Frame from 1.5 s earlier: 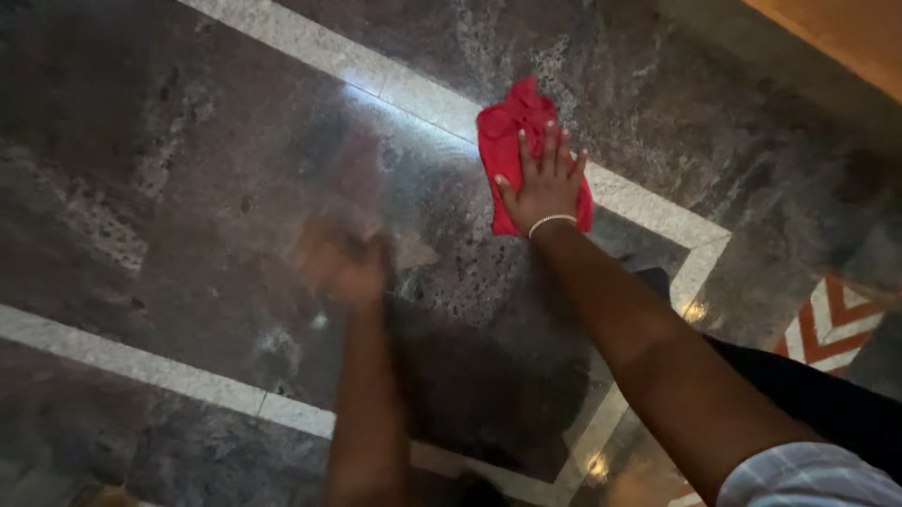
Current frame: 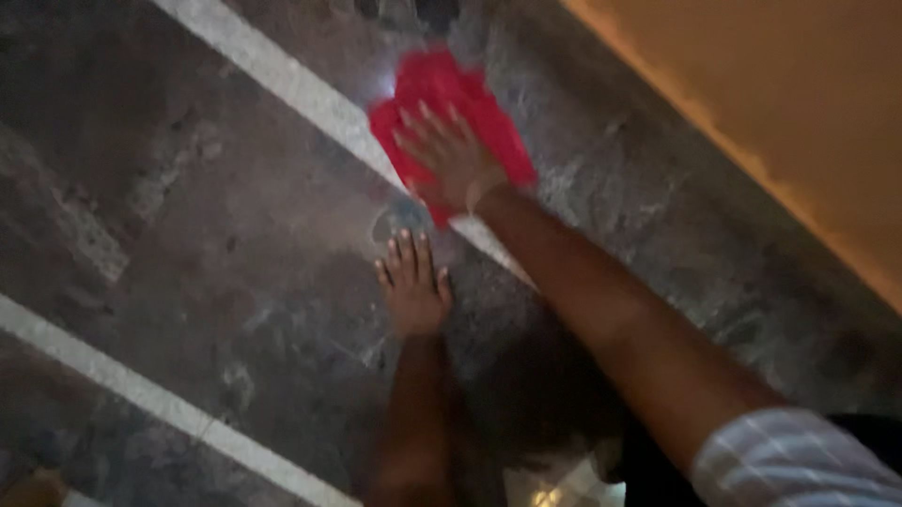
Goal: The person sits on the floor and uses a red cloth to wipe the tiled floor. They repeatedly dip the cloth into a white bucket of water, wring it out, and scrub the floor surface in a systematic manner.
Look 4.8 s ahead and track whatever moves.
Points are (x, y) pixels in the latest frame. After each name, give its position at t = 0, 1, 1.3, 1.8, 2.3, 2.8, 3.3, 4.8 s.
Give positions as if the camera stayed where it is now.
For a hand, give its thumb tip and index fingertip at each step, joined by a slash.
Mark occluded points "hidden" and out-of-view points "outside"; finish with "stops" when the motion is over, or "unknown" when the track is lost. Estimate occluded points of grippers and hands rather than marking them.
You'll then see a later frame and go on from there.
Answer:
red cloth: (450, 134) (461, 135) (555, 181) (568, 188) (699, 347) (571, 288) (798, 355) (694, 266)
left hand: (441, 267)/(416, 233) (451, 263)/(426, 235) (445, 270)/(420, 237) (444, 265)/(418, 231) (451, 268)/(424, 234) (440, 263)/(417, 231) (596, 365)/(563, 289) (604, 367)/(577, 298)
right hand: (408, 186)/(395, 131) (423, 174)/(448, 124) (521, 208)/(547, 166) (527, 197)/(561, 183) (659, 332)/(710, 329) (529, 327)/(559, 276) (800, 341)/(828, 340) (656, 280)/(686, 240)

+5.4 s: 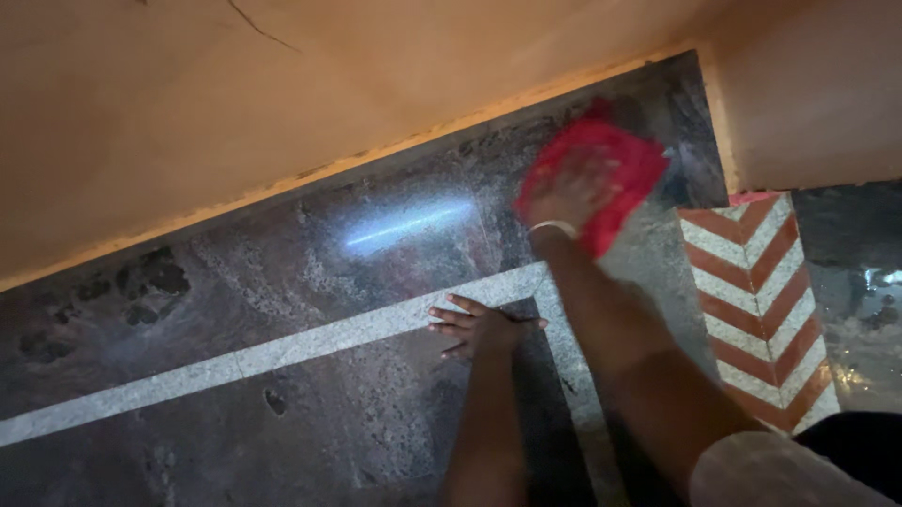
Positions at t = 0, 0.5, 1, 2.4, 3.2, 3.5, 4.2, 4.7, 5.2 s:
red cloth: (593, 176) (484, 187) (542, 208) (446, 228) (510, 261) (402, 254) outside outside outside
left hand: (541, 320)/(444, 300) (529, 317)/(432, 299) (625, 311)/(525, 262) (503, 296)/(446, 294) (422, 451)/(408, 457) (494, 380)/(414, 406) (485, 473)/outside outside outside
right hand: (537, 174)/(572, 148) (470, 247)/(447, 210) (560, 249)/(568, 185) (435, 268)/(427, 223) (468, 295)/(490, 253) (413, 303)/(378, 267) outside (449, 431)/(476, 430) (444, 456)/(490, 460)

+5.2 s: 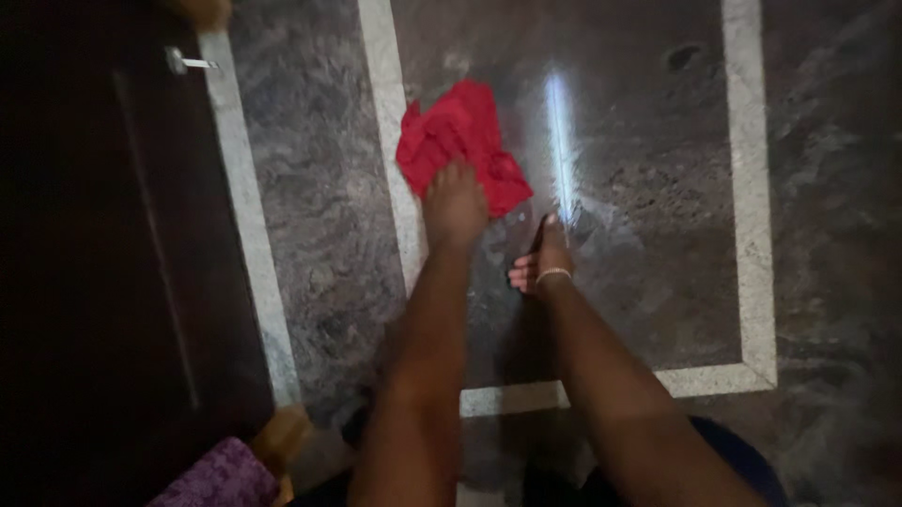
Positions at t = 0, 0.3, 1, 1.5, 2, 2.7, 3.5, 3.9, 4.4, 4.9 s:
red cloth: (458, 148) (457, 148) (282, 166) (397, 148) (288, 265) (465, 230) (471, 231) (488, 227) (737, 283) (559, 253)
left hand: (481, 189)/(471, 170) (501, 167)/(482, 134) (325, 155)/(279, 138) (454, 162)/(405, 135) (326, 240)/(271, 246) (491, 257)/(459, 214) (510, 242)/(478, 210) (418, 245)/(396, 234) (450, 251)/(400, 230) (431, 231)/(390, 235)
right hand: (553, 219)/(523, 260) (556, 221)/(528, 266) (558, 223)/(541, 271) (555, 220)/(542, 259) (559, 215)/(542, 262) (556, 235)/(542, 257) (485, 257)/(484, 247) (439, 255)/(430, 220) (697, 244)/(747, 238) (500, 255)/(528, 231)

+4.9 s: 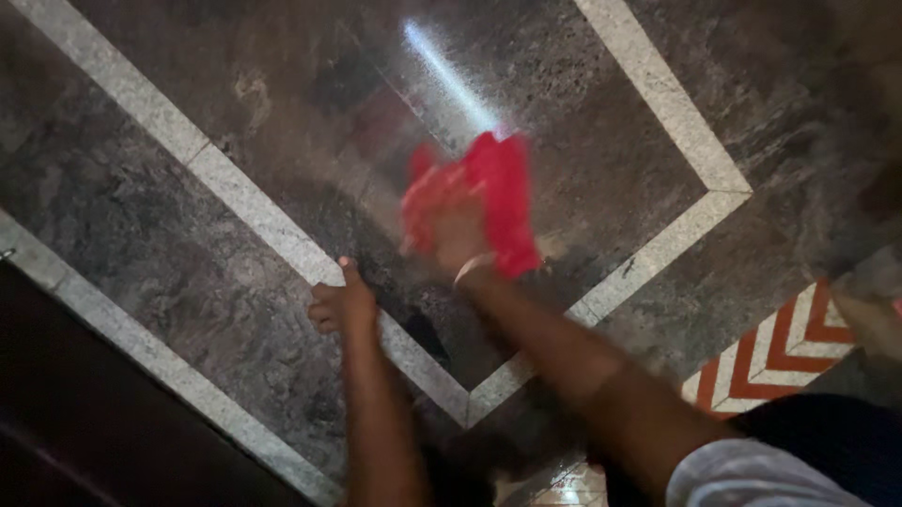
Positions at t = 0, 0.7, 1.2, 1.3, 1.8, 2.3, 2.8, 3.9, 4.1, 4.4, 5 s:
red cloth: (476, 204) (481, 247) (479, 267) (482, 269) (553, 247) (542, 249) (487, 342) (481, 329) (488, 321) (552, 261) (337, 456)
left hand: (349, 259)/(316, 287) (439, 318)/(354, 296) (414, 301)/(352, 298) (420, 316)/(366, 313) (428, 339)/(388, 327) (453, 352)/(412, 349) (449, 373)/(433, 359) (408, 399)/(388, 400) (443, 426)/(378, 428) (476, 441)/(384, 447) (473, 443)/(378, 450)
right hand: (425, 242)/(435, 203) (479, 291)/(453, 240) (468, 281)/(458, 234) (467, 275)/(470, 230) (529, 263)/(519, 228) (511, 280)/(522, 236) (490, 393)/(475, 348) (501, 287)/(497, 276) (461, 335)/(447, 297) (526, 268)/(545, 223) (345, 496)/(299, 481)

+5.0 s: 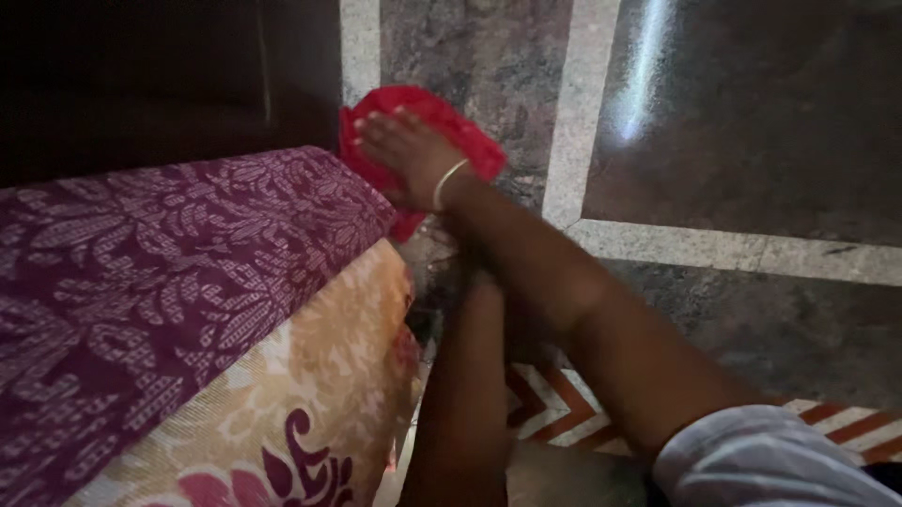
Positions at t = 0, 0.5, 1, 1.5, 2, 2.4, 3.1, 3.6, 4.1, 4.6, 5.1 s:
red cloth: (416, 148) (843, 232) (469, 216) (686, 202) (737, 305) (562, 307) (827, 298) outside (862, 389) (846, 381) (813, 369)
left hand: (544, 260)/(450, 185) (545, 262)/(451, 190) (405, 256)/(393, 241) (521, 213)/(499, 199) (613, 161)/(593, 147) (602, 168)/(584, 148) (702, 249)/(688, 220) (717, 300)/(721, 209) (706, 318)/(725, 225) (755, 325)/(749, 221) (590, 335)/(574, 309)
right hand: (387, 190)/(363, 132) (819, 191)/(897, 197) (422, 302)/(417, 250) (635, 221)/(671, 183) (674, 280)/(730, 271) (553, 350)/(556, 314) (741, 289)/(810, 288) outside (807, 351)/(870, 371) (799, 348)/(861, 367) (763, 323)/(821, 340)

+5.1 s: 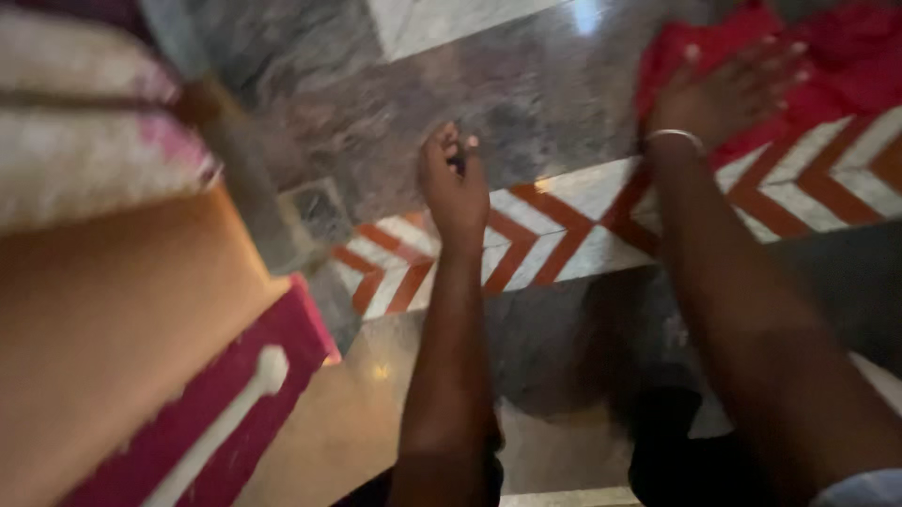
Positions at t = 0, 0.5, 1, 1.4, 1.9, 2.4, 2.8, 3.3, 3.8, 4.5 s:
red cloth: (761, 77) (297, 190) (463, 239) (772, 143) (606, 156) (849, 141) (581, 184) (754, 132) (623, 172) (544, 231)
left hand: (477, 141)/(454, 122) (341, 148)/(328, 129) (356, 105)/(345, 93) (449, 133)/(433, 119) (478, 141)/(465, 117) (467, 154)/(454, 138) (507, 163)/(495, 149) (377, 170)/(368, 160) (392, 167)/(389, 164) (405, 162)/(401, 156)
right hand: (680, 51)/(760, 41) (289, 195)/(287, 146) (461, 282)/(462, 245) (698, 153)/(767, 123) (592, 191)/(639, 147) (831, 155)/(882, 153) (510, 227)/(549, 197) (710, 160)/(785, 115) (503, 193)/(551, 153) (575, 259)/(579, 251)

